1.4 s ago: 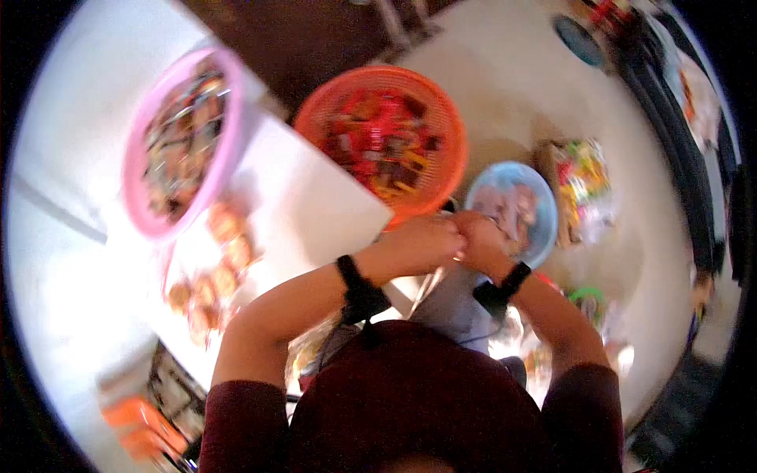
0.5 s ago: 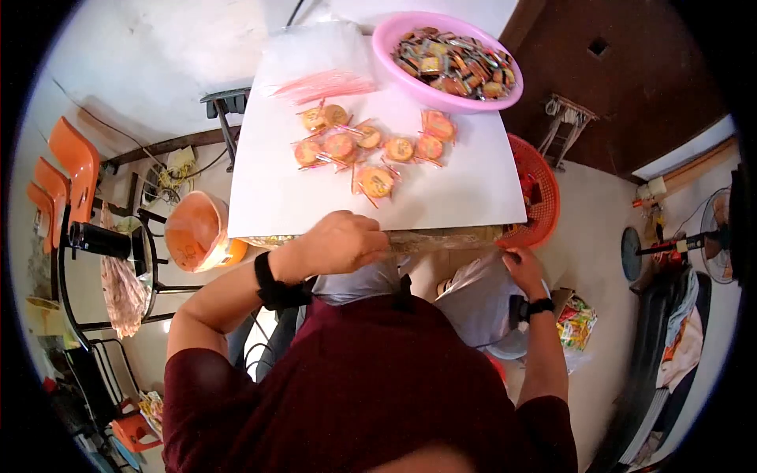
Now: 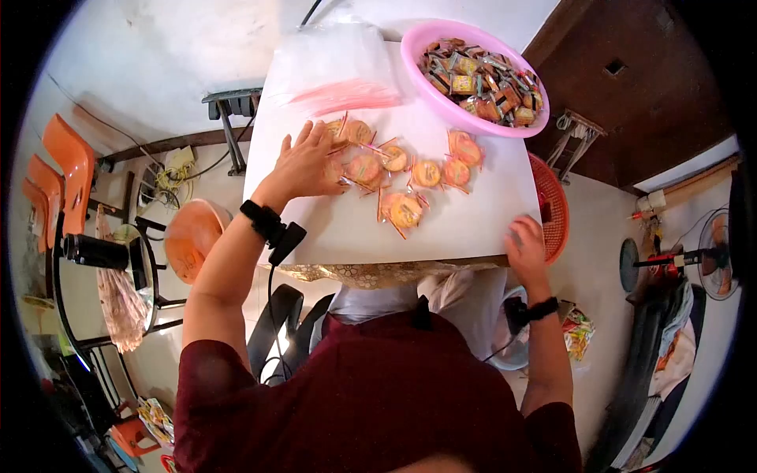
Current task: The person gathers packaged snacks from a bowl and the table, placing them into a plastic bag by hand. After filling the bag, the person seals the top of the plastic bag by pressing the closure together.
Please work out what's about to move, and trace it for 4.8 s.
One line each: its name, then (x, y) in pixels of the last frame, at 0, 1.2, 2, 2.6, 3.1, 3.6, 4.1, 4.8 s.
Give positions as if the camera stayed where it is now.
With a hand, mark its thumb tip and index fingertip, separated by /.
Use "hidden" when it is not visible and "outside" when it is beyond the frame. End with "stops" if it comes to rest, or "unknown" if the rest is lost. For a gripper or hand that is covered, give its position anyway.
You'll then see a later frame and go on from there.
wrapped round biscuit: (403, 210) (403, 210) (403, 210) (403, 210) (403, 210) (406, 209) (371, 163) (341, 148)
wrapped round biscuit: (394, 158) (394, 158) (394, 158) (399, 156) (383, 142) (383, 131) stops
wrapped round biscuit: (358, 132) (365, 132) (361, 131) (361, 131) (351, 126) (345, 121) stops
wrapped round biscuit: (335, 130) (309, 127) stops
wrapped round biscuit: (331, 171) (274, 159) stops
wrapped round biscuit: (364, 169) (364, 167) (330, 172) (306, 175) stops
left hand: (335, 190)/(331, 134) (367, 183)/(373, 146) (363, 183)/(372, 165) (377, 176)/(404, 156) (378, 159)/(392, 144) (407, 220)/(422, 195) (374, 170)/(396, 149) (451, 224)/(477, 192)
right hand: (508, 237)/(512, 227) (499, 214)/(505, 210) stops

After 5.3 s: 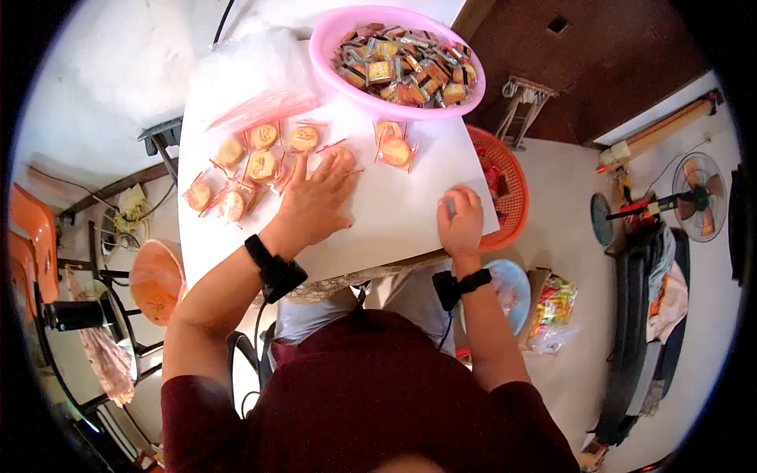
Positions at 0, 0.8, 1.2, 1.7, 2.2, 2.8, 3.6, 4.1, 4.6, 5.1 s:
wrapped round biscuit: (338, 178) (313, 188) (313, 188) (313, 188) (315, 186) (347, 179) (369, 171) stops
wrapped round biscuit: (339, 158) (392, 154) stops
wrapped round biscuit: (395, 150) (387, 151) (386, 136) (350, 60) stops
wrapped round biscuit: (261, 166) (261, 166) (261, 166) (261, 166) (261, 166) (317, 147) (330, 136) stops
wrapped round biscuit: (304, 138) (304, 138) (304, 138) (304, 138) (306, 137) (343, 126) (357, 120) stops
wrapped round biscuit: (264, 136) (264, 136) (264, 136) (264, 136) (264, 136) (311, 116) (323, 108) stops
wrapped round biscuit: (229, 153) (229, 153) (229, 153) (229, 153) (229, 153) (288, 136) (297, 128) stops
wrapped round biscuit: (233, 205) (233, 205) (233, 205) (233, 205) (235, 203) (300, 188) (328, 162) stops
left hand: (347, 222)/(357, 172) (363, 283)/(371, 235) (356, 273)/(369, 233) (362, 282)/(370, 238) (231, 227)/(200, 162) (293, 212)/(285, 130) unknown
right hand: (442, 203)/(449, 195) (374, 170)/(387, 144) (348, 148)/(351, 122) (313, 184)/(311, 139) (312, 215)/(300, 145) (339, 207)/(343, 139) (415, 219)/(435, 188) (418, 217)/(433, 192) stops

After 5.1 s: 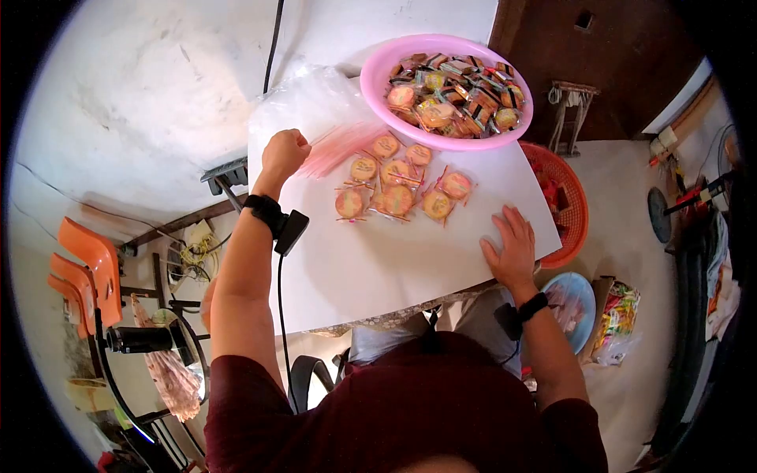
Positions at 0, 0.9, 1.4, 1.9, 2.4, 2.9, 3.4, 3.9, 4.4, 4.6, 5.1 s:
clear zip bag: (322, 116) (317, 115) (331, 108) (526, 175) (525, 213) (526, 207) (533, 209) (513, 211) (514, 210) (514, 214) (512, 222)
wrapped round biscuit: (436, 203) (436, 203) (436, 203) (436, 203) (436, 203) (436, 203) (436, 203) (439, 216) (442, 228) (438, 241) (485, 266)
left hand: (305, 147)/(302, 147) (291, 139)/(288, 136) (296, 127)/(288, 130) (509, 256)/(508, 251) (511, 270)/(504, 263) (510, 254)/(509, 253) (514, 244)/(517, 239) (473, 222)/(466, 211) (442, 232)/(428, 220) (432, 248)/(424, 237) (474, 278)/(483, 272)
right hand: (485, 242)/(496, 219) (486, 241)/(496, 219) (489, 243)/(498, 226) (512, 258)/(508, 250) (514, 259)/(512, 261) (515, 261)/(516, 262) (542, 258)/(553, 249) (524, 255)/(524, 250) (520, 254)/(520, 250) (518, 256)/(519, 254) (503, 260)/(506, 257)

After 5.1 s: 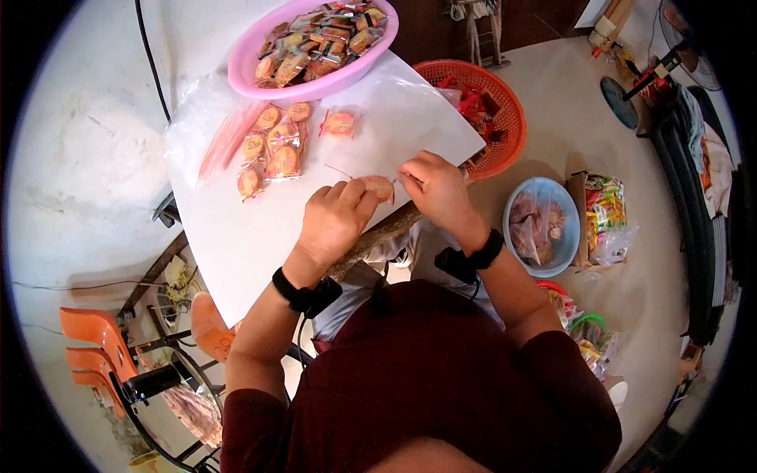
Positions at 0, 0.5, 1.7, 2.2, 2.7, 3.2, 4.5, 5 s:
clear zip bag: (393, 132) (429, 136) (403, 120) (401, 118) (397, 120) (409, 118) (393, 145) (407, 137)
wrapped round biscuit: (375, 188) (383, 159) (395, 139) (394, 138) (398, 144) (403, 154) (402, 122) (402, 122)
wrapped round biscuit: (338, 123) (338, 123) (338, 123) (338, 123) (338, 123) hidden (291, 144) (402, 190)
left hand: (369, 205)/(374, 195) (379, 174)/(375, 167) (393, 159)/(398, 141) (389, 159)/(392, 134) (382, 139)/(377, 135) (351, 110)/(344, 96) (296, 160)/(287, 129) (389, 209)/(396, 180)
right hand: (401, 176)/(403, 172) (395, 196)/(394, 191) (424, 186)/(419, 178) (418, 184)/(413, 174) (448, 129)/(446, 120) (474, 65)/(473, 59) (429, 179)/(434, 177) (429, 181)/(434, 177)

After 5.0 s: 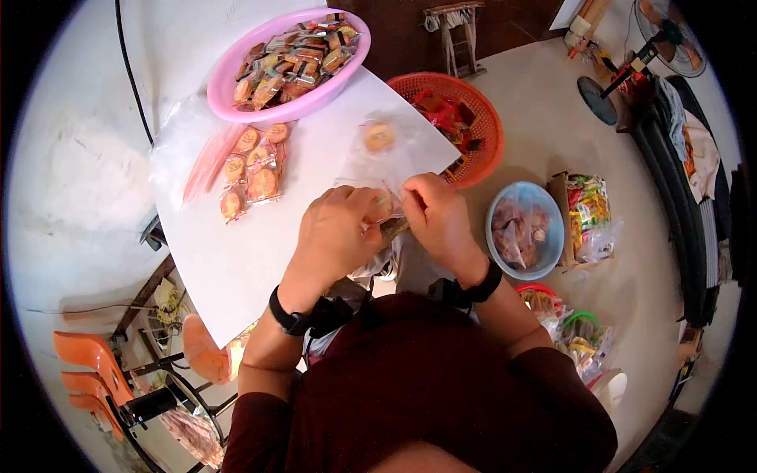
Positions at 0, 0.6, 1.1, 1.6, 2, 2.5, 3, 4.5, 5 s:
clear zip bag: (381, 154) (381, 160) (367, 158) (369, 169) (370, 175) (372, 173) (372, 174) (392, 154) (371, 169)
wrapped round biscuit: (378, 206) (374, 222) (361, 207) (375, 185) (375, 185) (375, 185) hidden hidden hidden
wrapped round biscuit: (264, 183) (264, 183) (264, 183) (264, 183) (260, 185) (356, 222) (376, 196) hidden hidden
left hand: (367, 225)/(373, 196) (358, 237)/(361, 216) (361, 211)/(352, 202) (333, 205)/(331, 200) (271, 195)/(258, 190) (343, 232)/(342, 217) (317, 201)/(306, 182) (346, 197)/(353, 180) (294, 115)/(309, 111)
right hand: (404, 195)/(409, 190) (402, 188)/(409, 191) (382, 210)/(389, 209) (398, 203)/(400, 197) (402, 202)/(404, 198) (400, 194)/(405, 191) (407, 197)/(411, 195) (433, 141)/(434, 137) (421, 69)/(427, 70)

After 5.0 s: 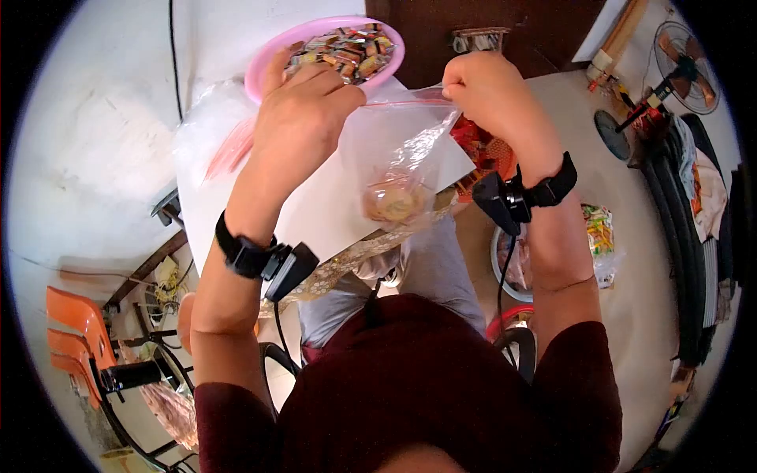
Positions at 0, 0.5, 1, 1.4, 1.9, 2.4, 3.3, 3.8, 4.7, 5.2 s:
clear zip bag: (397, 160) (357, 148) (360, 162) (366, 154) (362, 152) (375, 162) (374, 156) (373, 164) (376, 159) (380, 173)
wrapped round biscuit: (290, 147) (290, 147) (290, 147) (290, 147) (290, 147) (297, 146) (359, 167) hidden hidden hidden
wrapped round biscuit: (250, 186) (250, 186) (256, 190) (259, 162) (380, 166) (379, 170) hidden hidden hidden hidden
left hand: (338, 102)/(352, 100) (248, 131)/(252, 121) (263, 191)/(250, 192) (255, 175)/(248, 166) (362, 184)/(377, 165) (304, 152)/(288, 139) (366, 182)/(375, 164) (279, 158)/(263, 149) (385, 201)/(392, 187) (306, 144)/(293, 135)
right hand: (450, 80)/(454, 82) (402, 146)/(408, 147) (399, 173)/(406, 169) (405, 162)/(411, 164) (402, 164)/(410, 166) (418, 169)/(426, 171) (413, 161)/(419, 164) (416, 171)/(423, 175) (406, 185)/(413, 185) (416, 183)/(422, 184)

